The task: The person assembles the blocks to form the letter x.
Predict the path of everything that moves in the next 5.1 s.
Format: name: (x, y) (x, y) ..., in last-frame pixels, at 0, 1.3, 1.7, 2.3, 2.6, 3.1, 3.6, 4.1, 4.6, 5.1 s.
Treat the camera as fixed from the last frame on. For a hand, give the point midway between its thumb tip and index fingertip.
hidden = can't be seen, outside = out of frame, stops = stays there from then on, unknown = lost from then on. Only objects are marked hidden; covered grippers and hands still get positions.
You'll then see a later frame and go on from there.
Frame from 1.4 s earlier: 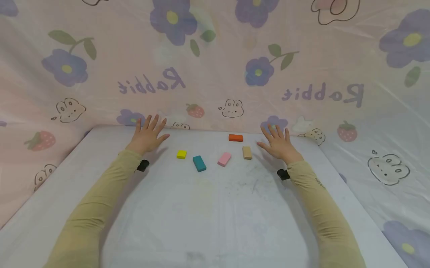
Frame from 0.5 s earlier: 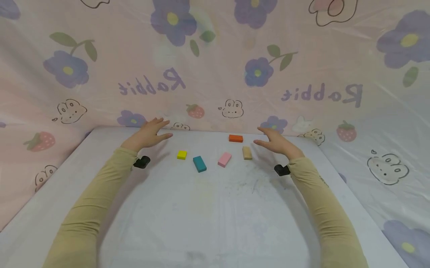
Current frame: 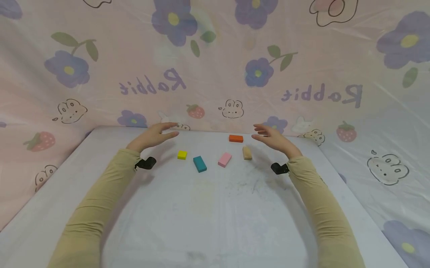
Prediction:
left hand: (179, 129) (183, 138) (182, 140) (183, 146) (182, 150) (185, 154) stops
right hand: (255, 131) (242, 135) (236, 142) (231, 147) (228, 151) (227, 156) (226, 158) stops

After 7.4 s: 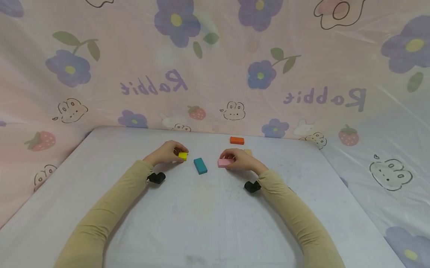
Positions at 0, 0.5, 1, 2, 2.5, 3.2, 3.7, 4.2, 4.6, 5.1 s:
small yellow block: (183, 156) (185, 154) (192, 154) (208, 158) (214, 160) (218, 165) (220, 167) stops
pink block: (225, 162) (226, 161) (229, 161) (234, 167) (234, 168) (233, 171) stops
left hand: (186, 157) (189, 155) (196, 155) (212, 159) (218, 162) (222, 168) (224, 170) (225, 169) stops
right hand: (226, 164) (227, 163) (229, 162) (234, 168) (235, 169) (233, 173) stops

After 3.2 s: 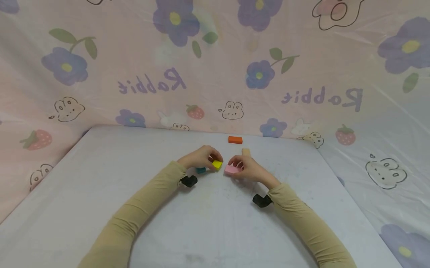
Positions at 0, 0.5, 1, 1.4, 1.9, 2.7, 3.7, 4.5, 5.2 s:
left hand: (221, 167) (223, 169) (224, 168) (224, 167) (223, 166) (221, 164) (221, 162) (220, 160) (208, 158)

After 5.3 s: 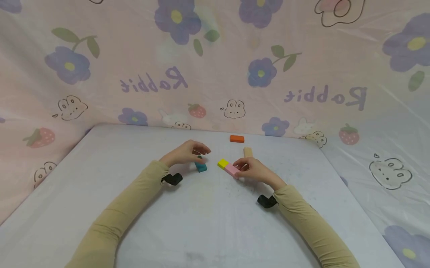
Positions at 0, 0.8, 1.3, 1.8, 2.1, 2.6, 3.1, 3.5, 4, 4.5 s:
left hand: (209, 157) (206, 163) (205, 163) (204, 164) (204, 164) (206, 165) (206, 166) stops

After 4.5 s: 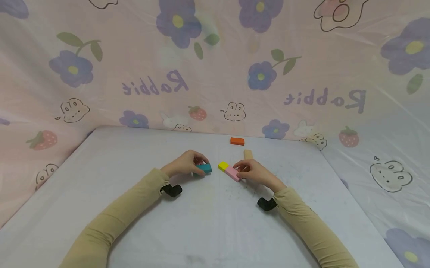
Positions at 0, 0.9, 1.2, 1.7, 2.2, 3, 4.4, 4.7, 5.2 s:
teal block: (204, 169) (212, 171) (213, 172) stops
left hand: (208, 170) (216, 172) (217, 173) (219, 173) (217, 174) (216, 176) (217, 167) stops

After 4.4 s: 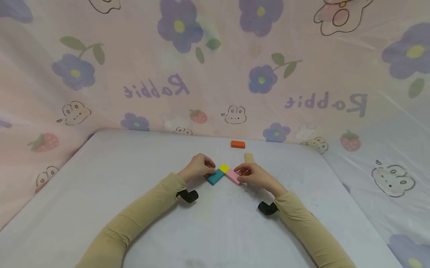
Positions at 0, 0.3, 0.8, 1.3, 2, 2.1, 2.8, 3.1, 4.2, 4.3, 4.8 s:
right hand: (238, 176) (238, 175) (238, 175) (238, 175) (239, 174) (240, 172) (248, 153) (250, 150) (256, 154) (256, 155) (252, 157)

